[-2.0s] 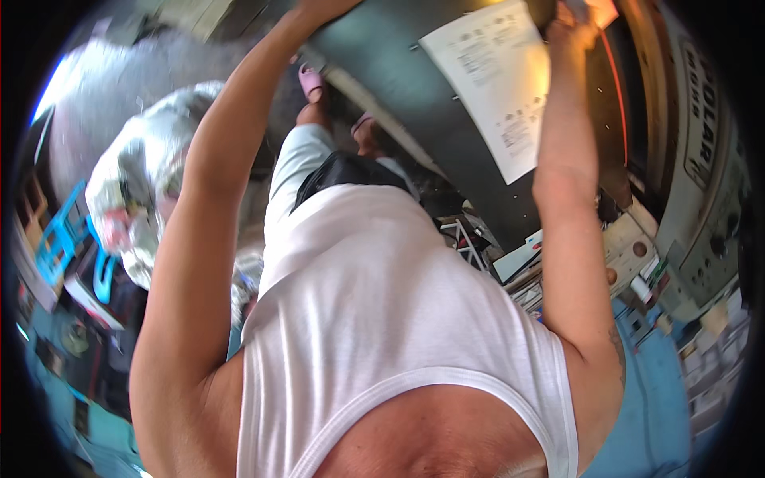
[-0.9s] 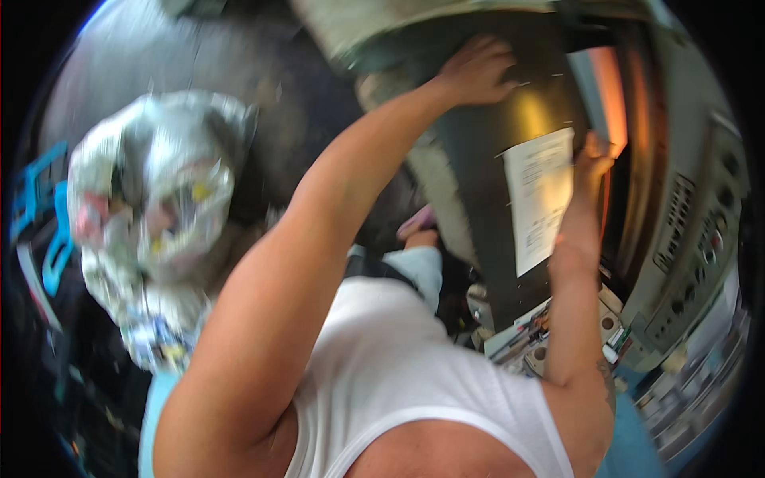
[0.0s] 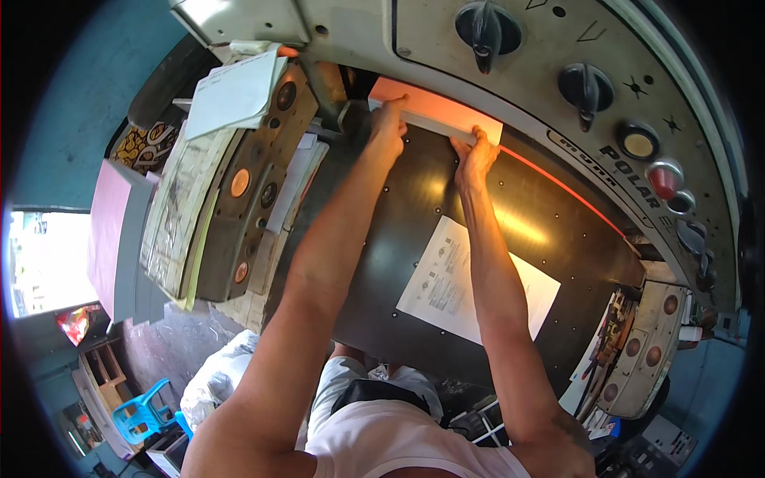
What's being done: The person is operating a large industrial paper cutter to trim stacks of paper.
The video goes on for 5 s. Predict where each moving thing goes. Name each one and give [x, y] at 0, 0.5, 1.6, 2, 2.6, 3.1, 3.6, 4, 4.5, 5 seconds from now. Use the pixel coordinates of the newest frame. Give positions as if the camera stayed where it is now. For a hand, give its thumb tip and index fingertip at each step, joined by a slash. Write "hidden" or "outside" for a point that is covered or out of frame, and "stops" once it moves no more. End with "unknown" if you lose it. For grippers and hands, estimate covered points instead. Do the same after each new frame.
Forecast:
thick stack of pink paper: [436, 112] [433, 104] [467, 116] [462, 118] [461, 117] [458, 119] [462, 121] [454, 118] [455, 116] [464, 117]
white printed sheet: [475, 287] [475, 287] [445, 182] [456, 182] [460, 175] [479, 193] [443, 166] [442, 163] [440, 160] [447, 159]
left hand: [408, 96]/[397, 103] [422, 93]/[391, 98] [447, 200]/[455, 163] [461, 208]/[469, 168] [453, 163]/[433, 123] [476, 187]/[457, 142] [433, 152]/[413, 110] [416, 112]/[397, 89] [408, 104]/[394, 82] [451, 130]/[448, 121]
right hand: [477, 125]/[483, 135] [478, 107]/[479, 111] [513, 127]/[516, 135] [512, 129]/[511, 134] [515, 127]/[508, 128] [513, 127]/[508, 128] [508, 131]/[508, 136] [502, 127]/[500, 133] [490, 144]/[508, 150] [428, 181]/[455, 155]

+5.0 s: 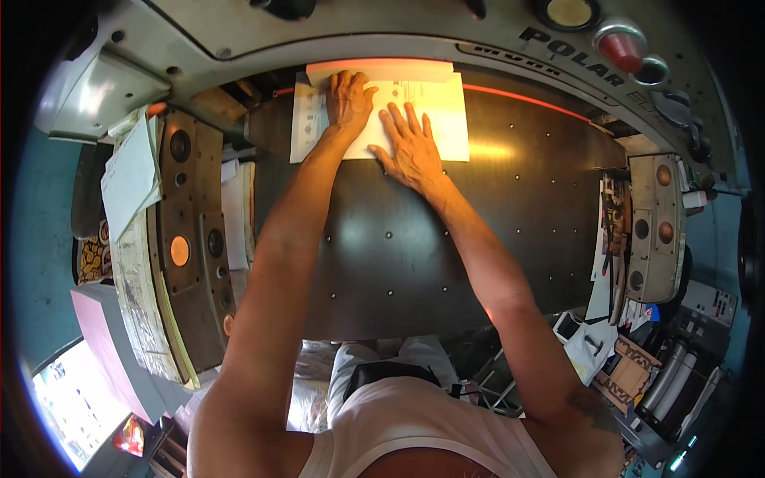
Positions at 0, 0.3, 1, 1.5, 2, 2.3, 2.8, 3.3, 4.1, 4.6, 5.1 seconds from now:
thick stack of pink paper: [380, 69] [384, 71] [385, 69] [378, 72] [383, 66] [380, 71] [380, 74] [381, 76] [383, 72] [403, 80] [403, 80]
left hand: [373, 87]/[366, 80] [376, 80]/[368, 81] [386, 100]/[372, 83] [404, 89]/[388, 81] [398, 78]/[378, 75] [395, 78]/[376, 85] [402, 94]/[374, 81] [400, 81]/[373, 80] [391, 71]/[374, 81] [390, 292]/[399, 259] [331, 340]/[333, 302]

